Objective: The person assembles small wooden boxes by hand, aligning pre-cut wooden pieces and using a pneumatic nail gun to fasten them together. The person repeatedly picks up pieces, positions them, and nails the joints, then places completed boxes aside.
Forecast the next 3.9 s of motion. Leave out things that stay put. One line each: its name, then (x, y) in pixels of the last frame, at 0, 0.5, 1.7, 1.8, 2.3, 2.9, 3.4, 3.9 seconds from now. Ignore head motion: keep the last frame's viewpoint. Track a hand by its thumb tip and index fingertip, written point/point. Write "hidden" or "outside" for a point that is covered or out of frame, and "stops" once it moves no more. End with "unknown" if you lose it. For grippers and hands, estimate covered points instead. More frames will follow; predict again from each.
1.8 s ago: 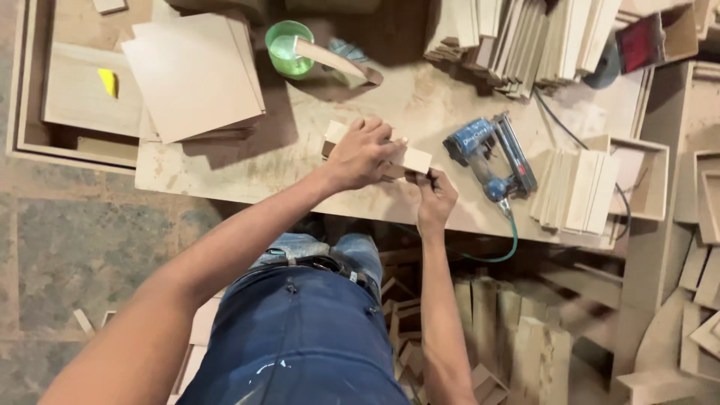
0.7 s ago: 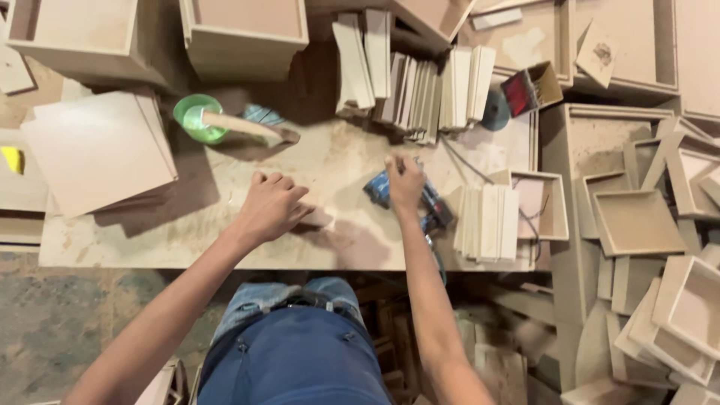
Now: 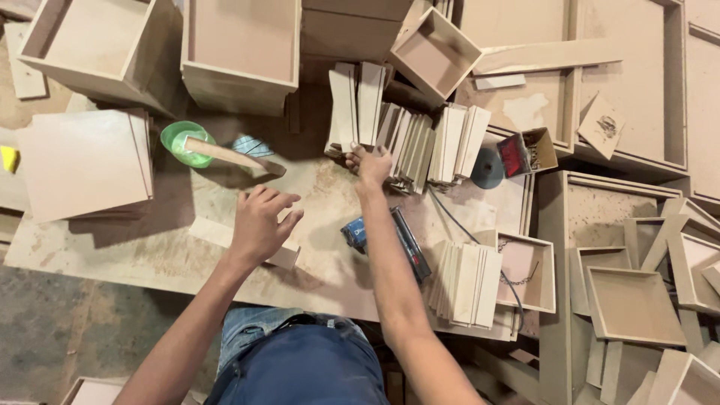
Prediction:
grooved wooden side strip: (343, 107) (367, 162) (103, 192) (72, 201) (20, 254) (182, 221) (192, 221) (194, 220)
grooved wooden side strip: hidden hidden (447, 133) (443, 137) (335, 259) (340, 268) stops
left hand: (300, 214)/(297, 200) (331, 178)/(345, 149) (191, 202)/(162, 163) (157, 210)/(125, 167) (97, 261)/(69, 227) (193, 240)/(194, 215) (199, 241)/(205, 214) (199, 240)/(207, 213)
right hand: (356, 143)/(379, 143) (377, 220)/(374, 208) (438, 165)/(450, 173) (440, 165)/(452, 173) (350, 265)/(363, 250) (321, 276)/(335, 255) (317, 273)/(327, 254) (308, 275)/(315, 259)

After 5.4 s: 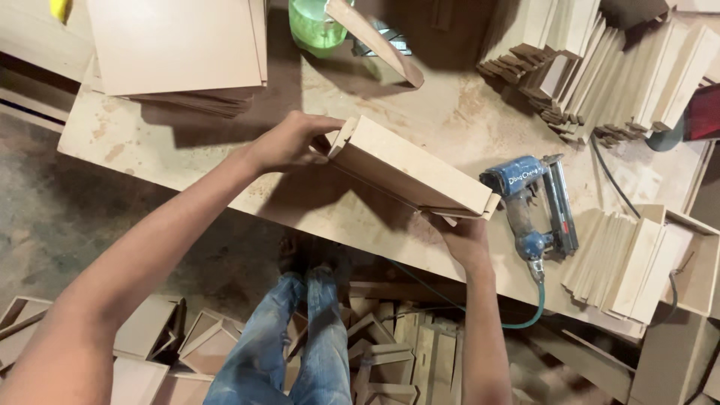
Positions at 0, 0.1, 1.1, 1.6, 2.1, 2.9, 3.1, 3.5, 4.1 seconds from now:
left hand: (325, 158)/(355, 122) (324, 158)/(354, 120) (330, 156)/(357, 126) (325, 165)/(346, 138) (329, 163)/(341, 141) (329, 160)/(341, 137) (325, 161)/(337, 140) (323, 161)/(342, 137) (324, 159)/(347, 131)
right hand: (429, 224)/(440, 192) (431, 223)/(441, 192) (430, 221)/(441, 194) (426, 217)/(431, 198) (426, 215)/(436, 191) (422, 210)/(428, 192) (426, 209)/(428, 192) (426, 210)/(426, 195) (428, 209)/(432, 184)

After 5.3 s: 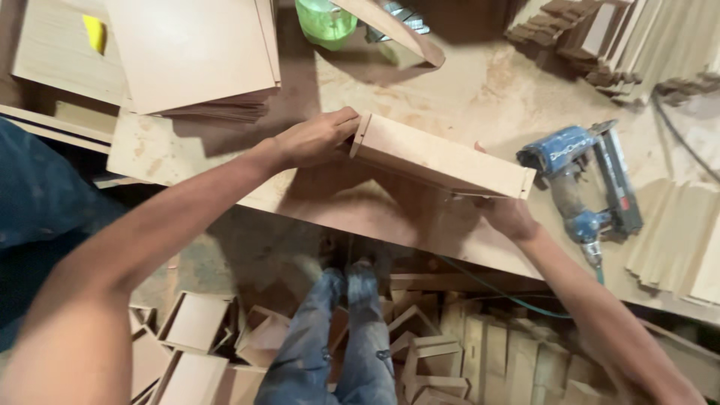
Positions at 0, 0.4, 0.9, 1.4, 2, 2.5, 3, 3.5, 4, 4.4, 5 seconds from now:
partly assembled wooden box: (440, 160) (438, 159) (447, 155) (428, 160) (432, 164) (432, 164) (443, 160) (437, 153) (436, 146) (440, 148) (437, 138)
grooved wooden side strip: (359, 135) (359, 133) (366, 132) (353, 127) (357, 134) (357, 134) (365, 127) (358, 122) (355, 114) (355, 112) (355, 107)
grooved wooden side strip: (515, 190) (517, 188) (532, 181) (509, 192) (517, 196) (517, 196) (524, 187) (518, 184) (513, 178) (520, 181) (518, 169)
left hand: (346, 154)/(367, 124) (343, 151)/(368, 119) (339, 99)/(349, 95) (369, 82)/(412, 119) (330, 53)/(401, 75) (360, 82)/(421, 86) (372, 85)/(439, 102) (357, 73)/(419, 98) (359, 66)/(412, 105) (358, 59)/(415, 95) (361, 63)/(409, 104)
right hand: (470, 192)/(478, 148) (468, 192)/(479, 145) (583, 170)/(569, 150) (531, 144)/(457, 137) (666, 180)/(574, 127) (668, 175)/(578, 113) (599, 142)/(493, 106) (563, 139)/(478, 105) (530, 140)/(459, 110) (541, 132)/(465, 103) (534, 125)/(460, 102)

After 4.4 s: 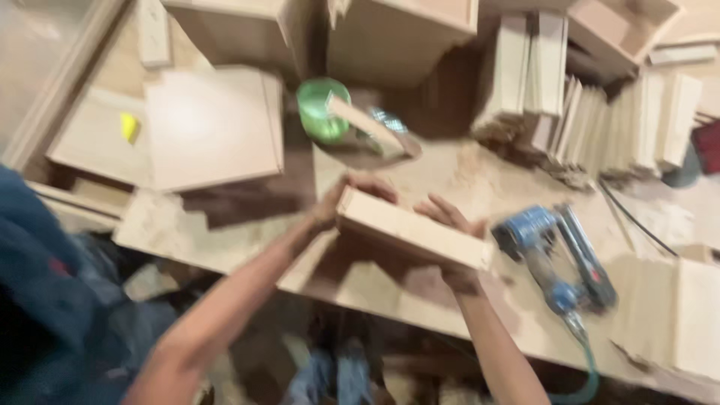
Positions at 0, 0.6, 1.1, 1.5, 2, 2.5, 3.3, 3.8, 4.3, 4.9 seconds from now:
partly assembled wooden box: (413, 233) (411, 224) (411, 221) (409, 215) (405, 219) (375, 191) (344, 193) (366, 188) stops
grooved wooden side strip: (343, 205) (344, 201) (346, 193) (346, 189) (341, 197) (339, 150) (307, 153) (333, 152) stops
grooved wooden side strip: (484, 259) (482, 249) (480, 244) (474, 243) (462, 245) (397, 259) (386, 257) (401, 260) stops
left hand: (344, 167)/(391, 191) (348, 169)/(388, 198) (349, 161)/(390, 188) (346, 152)/(386, 173) (332, 221)/(336, 198) (355, 235)/(358, 246) (369, 273)/(369, 254) (371, 264)/(388, 255) (370, 264)/(387, 257) (378, 265)/(385, 255)
right hand: (491, 219)/(432, 196) (486, 213)/(428, 196) (484, 207)/(428, 191) (486, 206)/(441, 186) (435, 262)/(437, 243) (390, 244)/(413, 199) (403, 238)/(395, 217) (380, 267)/(417, 241) (376, 262)/(418, 249) (373, 263)/(417, 250)

